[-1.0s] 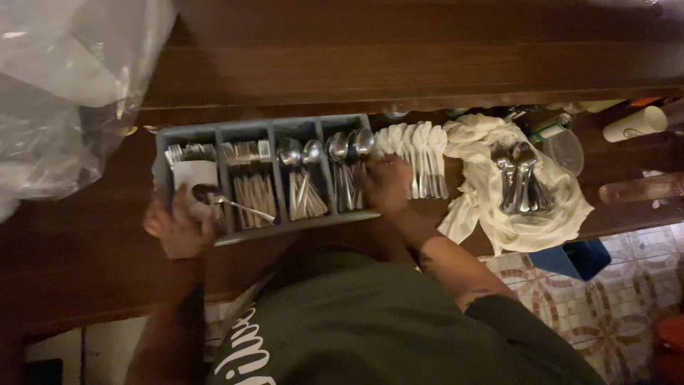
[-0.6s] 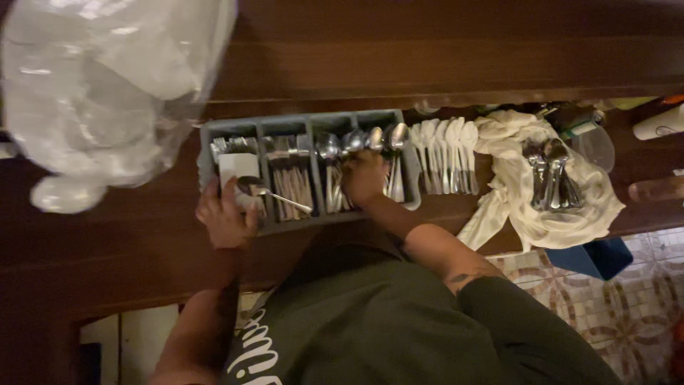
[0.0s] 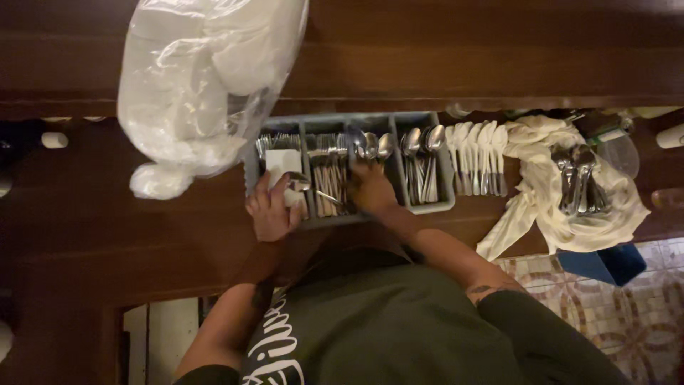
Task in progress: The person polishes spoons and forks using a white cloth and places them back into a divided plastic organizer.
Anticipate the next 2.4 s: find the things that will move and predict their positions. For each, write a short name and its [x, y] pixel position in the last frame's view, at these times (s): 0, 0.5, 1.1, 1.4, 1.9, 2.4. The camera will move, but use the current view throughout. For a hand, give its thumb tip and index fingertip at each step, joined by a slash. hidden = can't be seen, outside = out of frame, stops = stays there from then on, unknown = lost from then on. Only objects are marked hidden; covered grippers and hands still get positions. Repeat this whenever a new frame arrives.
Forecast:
metal fork: [361, 158] [359, 158] [357, 159] [371, 151] [353, 170] [329, 179]
left hand: [298, 202]/[285, 177] [295, 201]/[284, 178] [294, 202]/[286, 180] [294, 202]/[285, 179] [284, 193]/[272, 174] [270, 187]/[271, 179]
right hand: [347, 178]/[353, 160] [334, 181]/[346, 178] [341, 173]/[347, 176] [361, 170]/[362, 167] [355, 180]/[350, 165] [325, 200]/[332, 189]

